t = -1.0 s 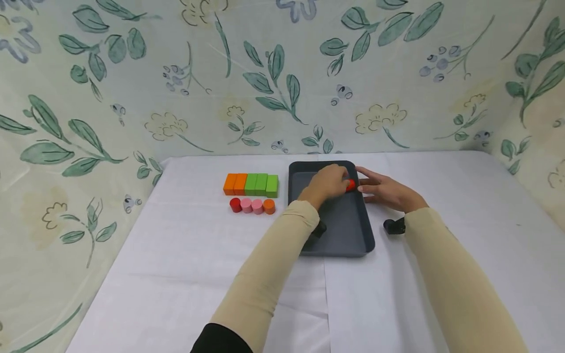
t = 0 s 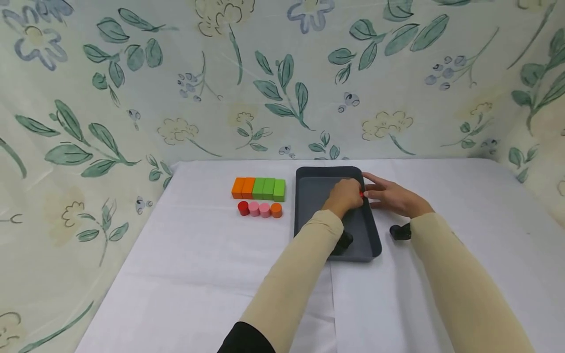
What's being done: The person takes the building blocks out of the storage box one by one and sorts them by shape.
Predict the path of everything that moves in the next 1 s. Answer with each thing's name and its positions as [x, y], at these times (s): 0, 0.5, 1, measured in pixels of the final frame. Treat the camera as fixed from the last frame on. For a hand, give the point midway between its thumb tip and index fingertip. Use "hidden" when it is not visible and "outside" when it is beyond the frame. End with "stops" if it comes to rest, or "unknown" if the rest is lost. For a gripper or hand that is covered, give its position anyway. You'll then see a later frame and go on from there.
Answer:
red cylinder block: [360, 193] [358, 189] [332, 183]
left hand: [365, 200] [362, 195] [339, 185]

